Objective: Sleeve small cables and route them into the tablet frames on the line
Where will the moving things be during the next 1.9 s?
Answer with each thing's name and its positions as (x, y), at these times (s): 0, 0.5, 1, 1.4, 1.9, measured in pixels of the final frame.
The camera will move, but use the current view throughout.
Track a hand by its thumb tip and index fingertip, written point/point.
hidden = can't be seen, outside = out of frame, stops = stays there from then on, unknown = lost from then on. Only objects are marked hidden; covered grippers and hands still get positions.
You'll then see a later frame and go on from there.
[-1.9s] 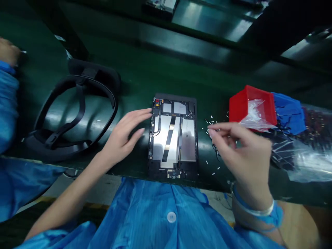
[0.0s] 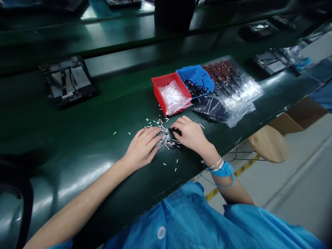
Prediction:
pile of black cables with white tips: (164, 136) (167, 137) (173, 127) (168, 126) (168, 126)
left hand: (160, 145)/(165, 138) (161, 145)/(167, 134) (176, 132)/(175, 124) (176, 202)/(186, 177) (178, 174)/(185, 163)
right hand: (175, 131)/(170, 130) (181, 132)/(178, 134) (202, 139)/(196, 140) (204, 140)/(198, 141) (187, 147)/(183, 141)

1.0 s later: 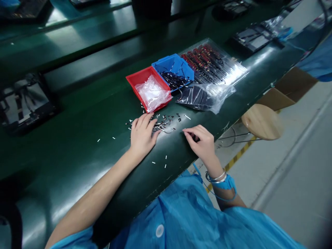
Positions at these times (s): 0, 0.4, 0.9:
left hand: (160, 129)/(159, 121) (167, 199)/(174, 173) (165, 171)/(171, 159)
right hand: (186, 132)/(182, 134) (188, 132)/(183, 134) (173, 142)/(169, 137)

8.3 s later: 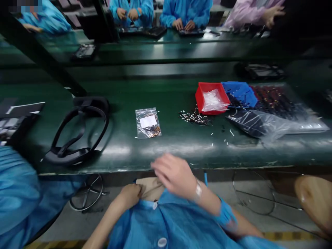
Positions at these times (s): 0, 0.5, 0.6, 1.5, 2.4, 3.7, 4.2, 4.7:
clear plastic bag with white label: (148, 122) (151, 130) (152, 132) (172, 134) (174, 134) (172, 147) (175, 149) (174, 147)
bunch of gold-tipped cables: (150, 131) (155, 133) (157, 134) (176, 131) (176, 130) (177, 143) (178, 144) (173, 145)
left hand: (144, 195)/(143, 192) (145, 114)/(142, 111) (147, 118)/(145, 116) (173, 145)/(163, 146) (175, 138)/(168, 148) (160, 143)/(164, 147) (172, 148)/(174, 134) (180, 157)/(175, 142)
right hand: (154, 172)/(150, 168) (155, 144)/(154, 146) (159, 145)/(157, 147) (163, 148)/(166, 152) (166, 143)/(167, 154) (185, 140)/(188, 137) (186, 135)/(187, 137) (186, 132)/(186, 132)

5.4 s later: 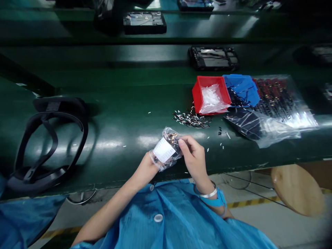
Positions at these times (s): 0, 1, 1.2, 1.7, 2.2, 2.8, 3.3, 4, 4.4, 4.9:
clear plastic bag with white label: (166, 149) (203, 131) (225, 111) (214, 92) (220, 94) (211, 100) (214, 92) (208, 92) (209, 94) (212, 96)
bunch of gold-tipped cables: (167, 150) (177, 158) (184, 154) (192, 147) (193, 146) (193, 146) (187, 146) stops
left hand: (175, 159)/(175, 151) (167, 164)/(169, 171) (175, 160)/(175, 164) (181, 151)/(180, 151) (193, 128)/(198, 123) (199, 111)/(199, 110) (179, 133)/(177, 134) (179, 137)/(178, 139) (179, 138)/(179, 140) (177, 142)/(176, 142)
right hand: (180, 140)/(177, 143) (221, 113)/(213, 119) (248, 90)/(237, 97) (217, 74)/(217, 74) (232, 72)/(230, 72) (236, 86)/(232, 85) (222, 74)/(220, 71) (205, 96)/(199, 92) (211, 104)/(203, 104) (232, 134)/(223, 134)

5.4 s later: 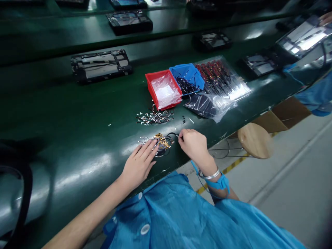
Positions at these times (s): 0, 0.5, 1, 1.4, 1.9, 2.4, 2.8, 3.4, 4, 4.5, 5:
open tablet frame in black tray: (101, 66) (101, 66) (101, 66) (101, 66) (85, 67) (76, 68) (66, 119) (118, 159) stops
bunch of gold-tipped cables: (158, 145) (164, 134) (166, 130) (160, 131) stops
small black cable: hidden hidden hidden hidden hidden hidden hidden (183, 111) (134, 136) (132, 130) (125, 131)
left hand: (154, 159)/(159, 146) (151, 143)/(163, 135) (157, 137)/(167, 132) (90, 99)/(73, 85) unknown
right hand: (182, 136)/(180, 138) (189, 136)/(187, 138) (190, 134)/(189, 137) (187, 133)/(188, 136) (172, 113)/(171, 117) (177, 114)/(171, 113) (181, 113)/(175, 116) (187, 112)/(184, 113) (139, 131)/(132, 136) (133, 120)/(131, 124) (123, 131)/(121, 134)

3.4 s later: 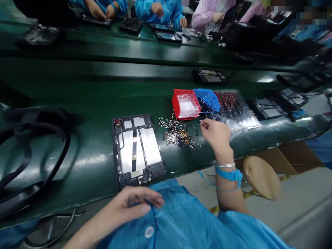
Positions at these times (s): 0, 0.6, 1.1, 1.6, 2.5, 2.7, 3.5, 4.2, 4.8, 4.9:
small black cable: (200, 124) (164, 130) (161, 126) (154, 125) (157, 127) (157, 126) (121, 144) (121, 145) (120, 143) (121, 142)
left hand: (153, 203)/(161, 195) (166, 132)/(165, 140) (156, 130)/(163, 131) (156, 127)/(156, 129) (156, 128)/(156, 131) (155, 128)/(156, 132) (107, 162)/(112, 152) (109, 163)/(118, 152) (113, 165)/(120, 151) (116, 166)/(122, 151)
right hand: (204, 126)/(200, 126) (169, 127)/(163, 130) (166, 118)/(163, 121) (155, 125)/(152, 127) (166, 117)/(161, 115) (160, 121)/(155, 124) (121, 145)/(120, 143) (122, 145)/(119, 142) (121, 139)/(123, 138) (120, 136)/(123, 135)

